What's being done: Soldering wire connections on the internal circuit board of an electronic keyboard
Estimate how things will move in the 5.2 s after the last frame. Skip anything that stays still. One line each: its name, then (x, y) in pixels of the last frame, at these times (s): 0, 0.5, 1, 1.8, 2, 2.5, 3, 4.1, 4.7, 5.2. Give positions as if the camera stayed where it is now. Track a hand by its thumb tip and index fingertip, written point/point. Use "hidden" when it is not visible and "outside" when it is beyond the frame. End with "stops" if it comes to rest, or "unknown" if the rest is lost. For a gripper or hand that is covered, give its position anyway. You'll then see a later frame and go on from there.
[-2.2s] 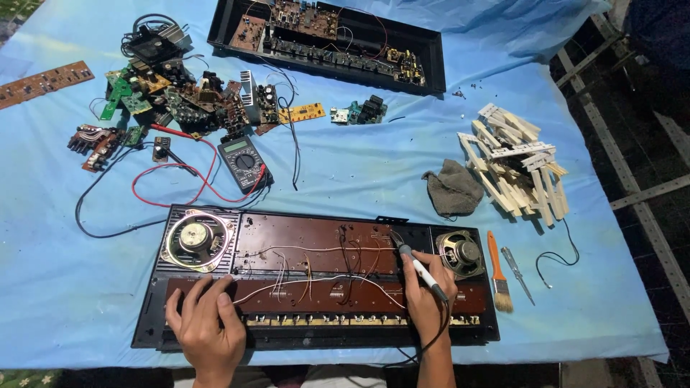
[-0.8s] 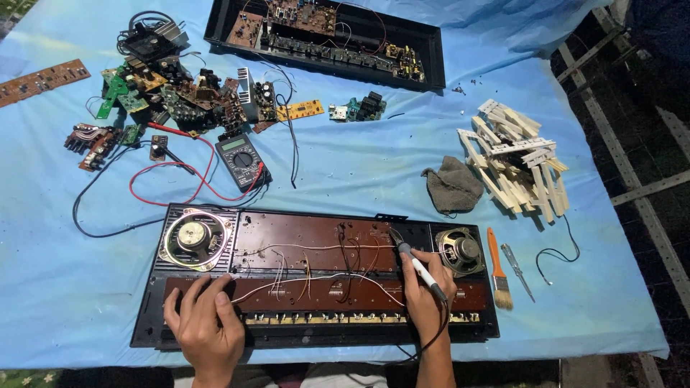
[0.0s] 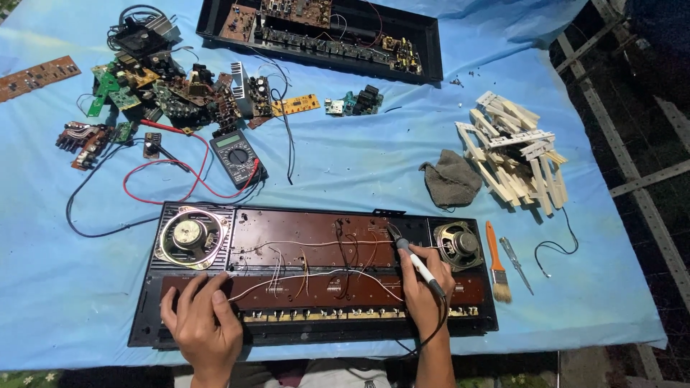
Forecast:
white and grey soldering iron: (415, 261) (419, 268) (453, 301) (449, 345) (449, 344) (451, 343) (451, 343) (450, 345) (452, 344) (447, 343)
left hand: (218, 292)/(225, 279) (219, 297)/(228, 285) (220, 302)/(230, 289) (219, 306)/(228, 290) (219, 306)/(228, 291) (219, 307)/(228, 293) (220, 309)/(229, 294) (154, 318)/(163, 295) (150, 313)/(162, 300) (151, 313)/(166, 300)
right hand: (401, 255)/(409, 250) (403, 257)/(409, 252) (440, 291)/(453, 284) (432, 330)/(441, 330) stops

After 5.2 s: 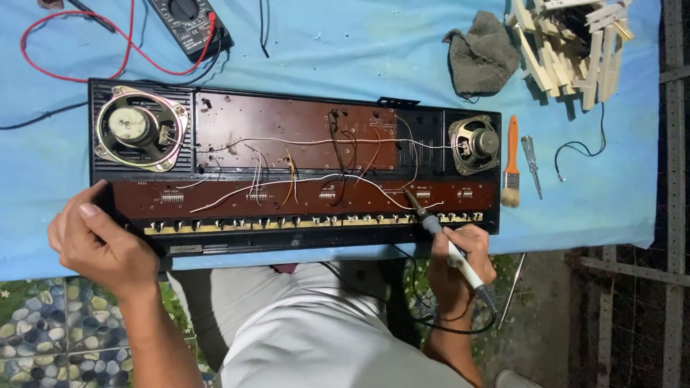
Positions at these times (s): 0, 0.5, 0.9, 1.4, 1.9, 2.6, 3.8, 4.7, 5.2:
white and grey soldering iron: (450, 248) (451, 251) (450, 248) (451, 251) (452, 250) (476, 268) (479, 265) (480, 259) (481, 255)
left hand: (86, 207)/(106, 186) (88, 206)/(107, 186) (89, 207)/(108, 186) (90, 206)/(109, 186) (92, 206)/(110, 186) (98, 206)/(115, 187) (101, 204)/(116, 186) (98, 199)/(113, 181) (98, 197)/(114, 179)
right hand: (439, 233)/(448, 233) (439, 235)/(447, 236) (437, 233)/(448, 235) (439, 233)/(447, 236) (439, 233)/(448, 235) (474, 248)/(477, 258) (474, 245)/(478, 252) (475, 241)/(476, 246) (476, 236)/(479, 241)

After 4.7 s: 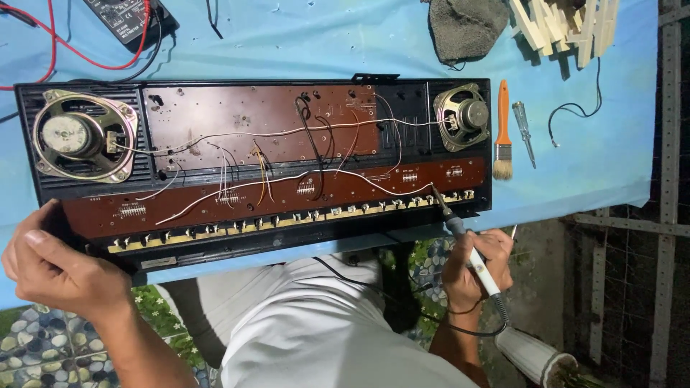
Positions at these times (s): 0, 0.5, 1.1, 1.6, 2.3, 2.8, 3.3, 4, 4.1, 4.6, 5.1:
white and grey soldering iron: (472, 253) (474, 248) (468, 226) (466, 204) (469, 190) stops
left hand: (36, 230)/(57, 205) (35, 228)/(57, 203) (19, 206)/(44, 184) (8, 181)/(28, 163) outside outside outside outside stops
right hand: (466, 234)/(468, 239) (467, 228)/(471, 233) (462, 213)/(467, 217) (452, 193)/(463, 195) (456, 175)/(464, 170) (453, 173)/(463, 165) (449, 168)/(459, 161) (454, 171)/(464, 165) stops

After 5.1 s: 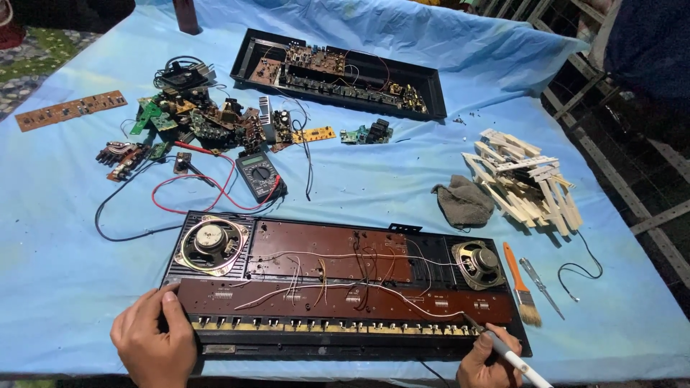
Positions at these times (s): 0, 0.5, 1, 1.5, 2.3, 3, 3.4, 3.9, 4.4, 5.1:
white and grey soldering iron: (509, 356) (510, 355) (507, 351) (513, 351) (483, 361) (318, 348) (296, 344) (286, 341) (286, 341) (280, 344)
right hand: (487, 331)/(488, 329) (488, 330)/(488, 329) (488, 327)/(489, 329) (498, 327)/(495, 326) (476, 365)/(471, 339) (276, 344)/(278, 322) (255, 342)/(260, 320) (248, 334)/(251, 313) (247, 335)/(250, 316) (242, 341)/(247, 322)

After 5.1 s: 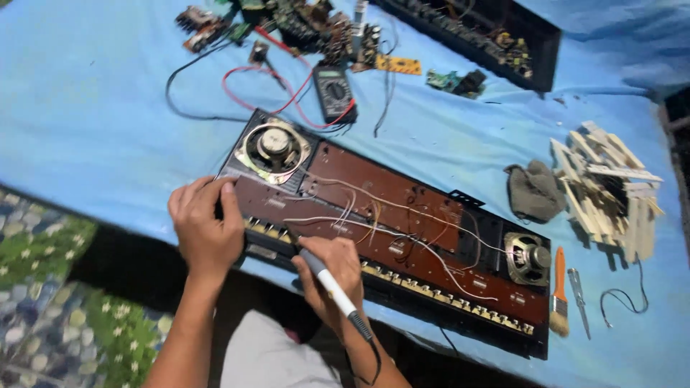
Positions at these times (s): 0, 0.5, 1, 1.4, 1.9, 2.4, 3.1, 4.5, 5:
white and grey soldering iron: (325, 277) (320, 280) (319, 282) (325, 284) (311, 284) stops

